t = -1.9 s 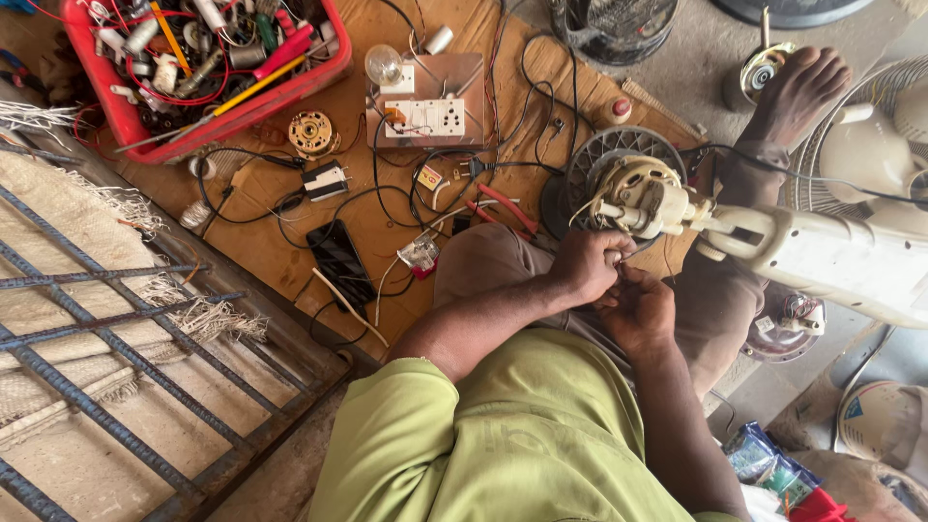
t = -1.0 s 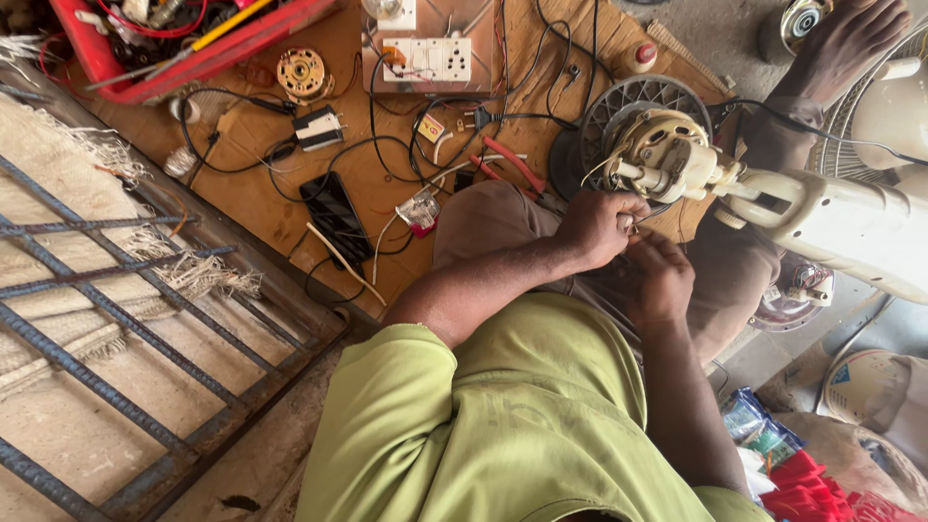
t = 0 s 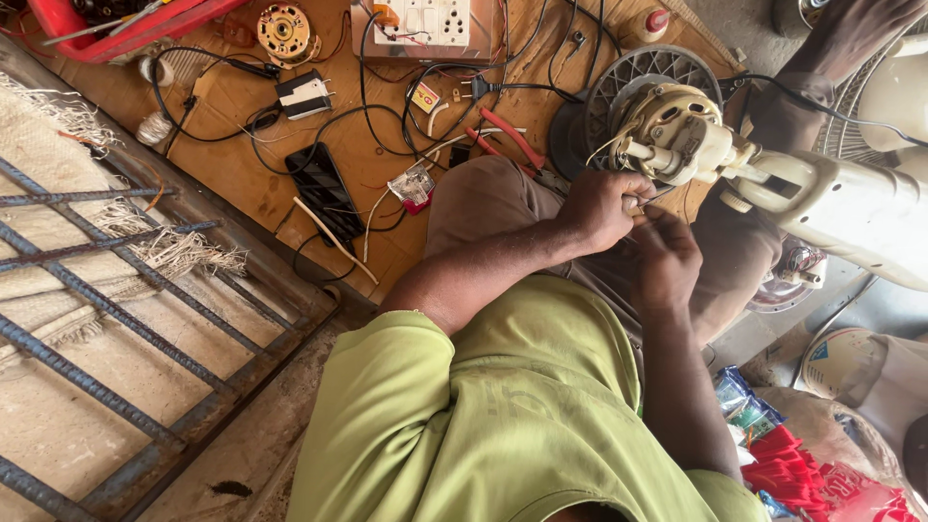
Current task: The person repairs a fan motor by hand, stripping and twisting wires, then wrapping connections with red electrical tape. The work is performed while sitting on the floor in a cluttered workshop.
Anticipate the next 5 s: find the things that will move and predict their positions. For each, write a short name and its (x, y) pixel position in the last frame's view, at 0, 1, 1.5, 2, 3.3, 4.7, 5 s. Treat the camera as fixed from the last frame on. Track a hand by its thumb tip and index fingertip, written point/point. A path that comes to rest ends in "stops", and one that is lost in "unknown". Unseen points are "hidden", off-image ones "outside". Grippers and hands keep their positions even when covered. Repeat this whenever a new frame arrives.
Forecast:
cream fan body with exposed motor: (783, 186) (776, 190) (781, 192) (783, 199) (773, 186) (780, 210) (780, 207)
left hand: (636, 200)/(651, 189) (623, 216)/(628, 210) (625, 213)/(628, 209) (632, 207)/(635, 207) (632, 204)/(635, 205) (620, 202)/(627, 202) (621, 212)/(629, 208)
right hand: (643, 222)/(645, 213) (655, 211)/(644, 213) (656, 210)/(644, 215) (665, 220)/(654, 226) (669, 210)/(642, 206) (649, 218)/(647, 213) (651, 215)/(651, 214)

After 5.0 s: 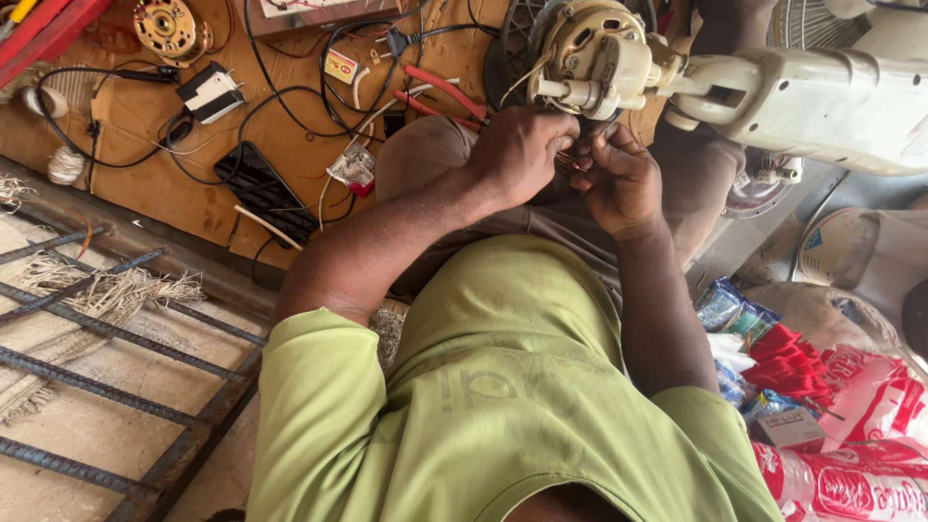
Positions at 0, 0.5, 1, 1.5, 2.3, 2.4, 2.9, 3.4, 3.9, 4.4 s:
cream fan body with exposed motor: (740, 96) (741, 78) (741, 78) (696, 63) (718, 87) (718, 83) (727, 93) (735, 88) (767, 78) (779, 69)
left hand: (566, 142)/(575, 135) (592, 202)/(602, 132) (607, 189)/(598, 116) (603, 155)/(592, 112) (576, 121)/(569, 97) (575, 118)/(568, 94) (573, 120)/(567, 101) (591, 120)/(581, 90) (592, 92)/(588, 67) (598, 91)/(593, 62)
right hand: (601, 138)/(601, 136) (606, 165)/(596, 142) (677, 132)/(650, 122) (726, 98)/(690, 87) (708, 113)/(668, 107) (707, 120)/(667, 111) (708, 120)/(671, 113) (712, 113)/(676, 106) (722, 113)/(692, 107) (791, 93)/(723, 65)

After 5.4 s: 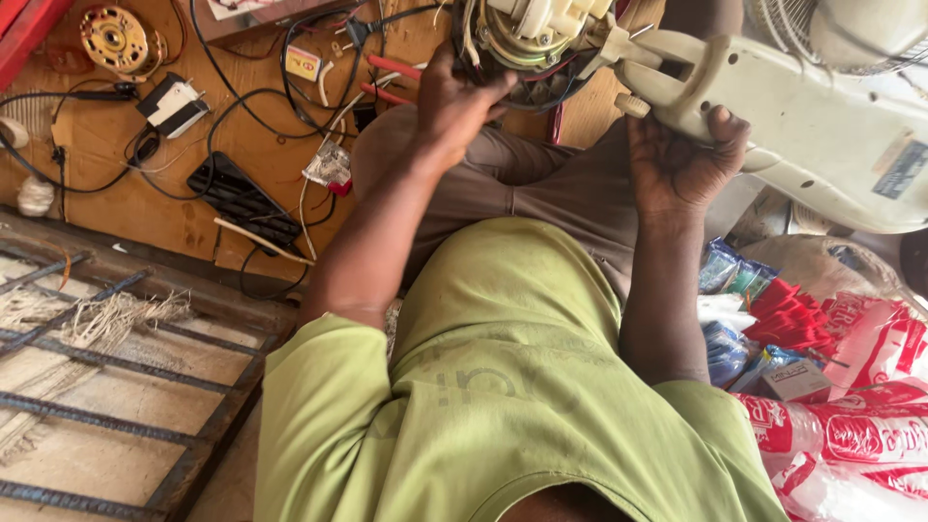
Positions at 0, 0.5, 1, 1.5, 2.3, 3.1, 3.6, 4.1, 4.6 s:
cream fan body with exposed motor: (710, 90) (692, 100) (706, 190) (700, 197) (685, 136) (663, 129) (688, 132) (677, 137) (682, 130)
grey plastic spool: (522, 65) (497, 66) (532, 63) (530, 76) outside (519, 53) stops
left hand: (499, 69)/(481, 46) (471, 89)/(467, 59) (458, 21)/(452, 19) (446, 5)/(432, 11) outside (481, 6)/outside (487, 77)/(481, 56) (486, 86)/(484, 75) (479, 91)/(482, 77)
right hand: (731, 112)/(700, 75) (705, 133)/(687, 93) (729, 216)/(705, 174) (716, 222)/(698, 183) (703, 158)/(683, 120) (685, 152)/(630, 136) (665, 170)/(614, 152) (526, 112)/(514, 96) (526, 116)/(512, 115)

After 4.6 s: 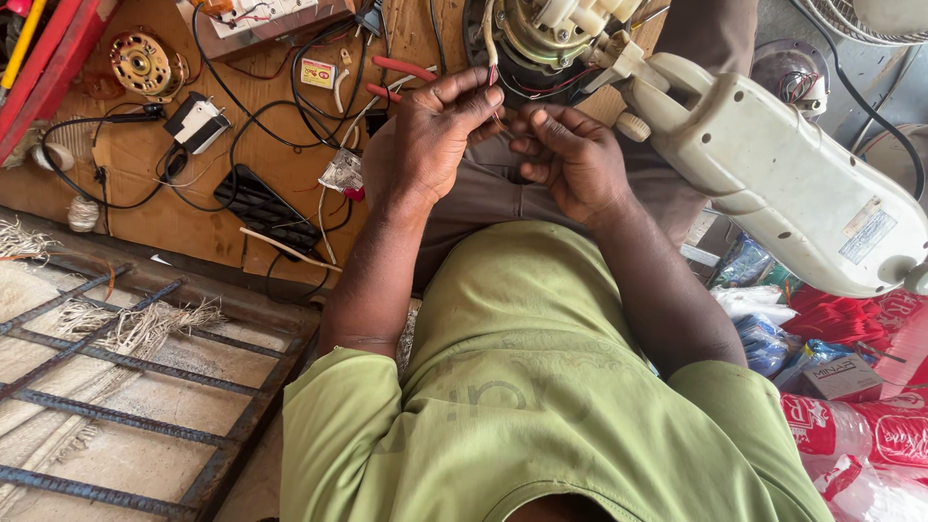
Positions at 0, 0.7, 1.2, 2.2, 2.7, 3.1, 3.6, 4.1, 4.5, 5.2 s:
cream fan body with exposed motor: (710, 119) (702, 139) (697, 115) (705, 134) (711, 124) (705, 128) (707, 131) (714, 126) (729, 129) (727, 125)
left hand: (494, 93)/(496, 77) (462, 76)/(469, 60) (450, 74)/(458, 79) (525, 113)/(511, 86) (522, 96)/(526, 90) (527, 98)/(528, 99) (521, 99)/(518, 94) (523, 91)/(524, 91) (525, 80)/(531, 66) (457, 119)/(453, 106)
right hand: (543, 114)/(529, 114) (512, 93)/(508, 99) (511, 134)/(506, 122) (544, 112)/(552, 87) (524, 120)/(526, 108) (540, 117)/(527, 111) (540, 98)/(528, 89) (537, 91)/(535, 86) (549, 105)/(544, 99) (581, 153)/(579, 144)

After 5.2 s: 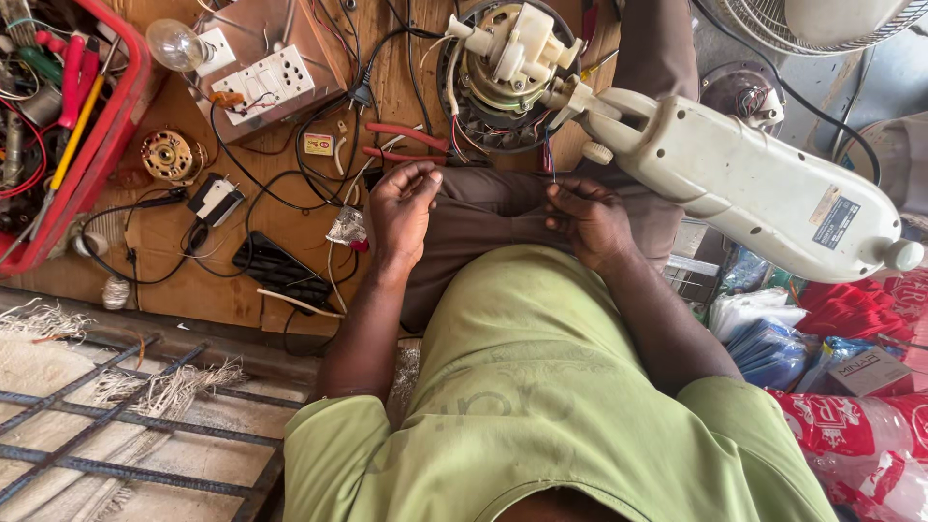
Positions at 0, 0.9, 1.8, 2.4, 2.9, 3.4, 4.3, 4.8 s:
left hand: (436, 173)/(433, 162) (411, 157)/(412, 156) (455, 147)/(452, 140) (330, 142)/(349, 140) outside outside outside outside
right hand: (555, 188)/(552, 181) (535, 218)/(538, 213) (529, 203)/(526, 189) (535, 195)/(528, 182) (549, 191)/(544, 179) stops

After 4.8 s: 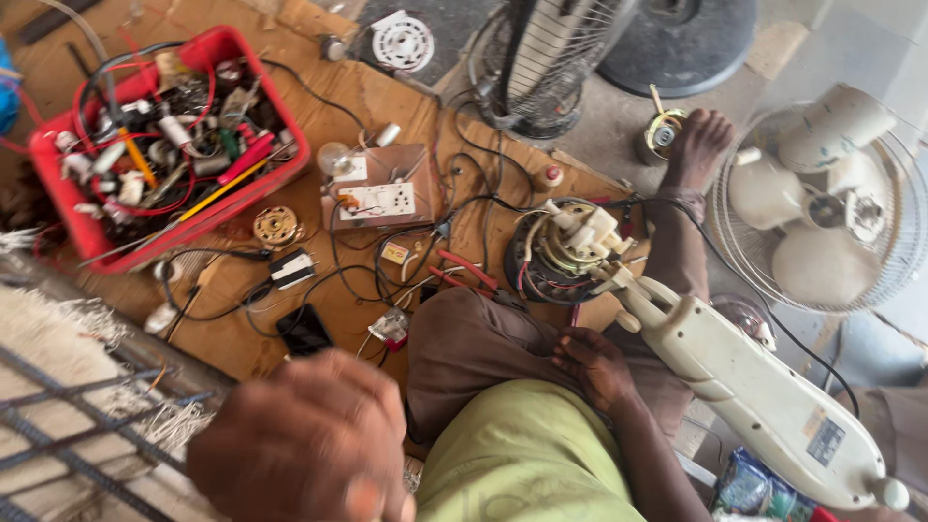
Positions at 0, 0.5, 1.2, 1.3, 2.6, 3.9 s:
left hand: outside/(367, 411) (277, 256)/(317, 190) (321, 207)/(357, 202) (342, 211)/(371, 208) (221, 176)/(256, 167) (271, 187)/(326, 184)
right hand: (567, 341)/(564, 333) (568, 343)/(564, 334) (675, 196)/(689, 173) (677, 160)/(694, 140) (606, 404)/(595, 377) (600, 371)/(596, 357)

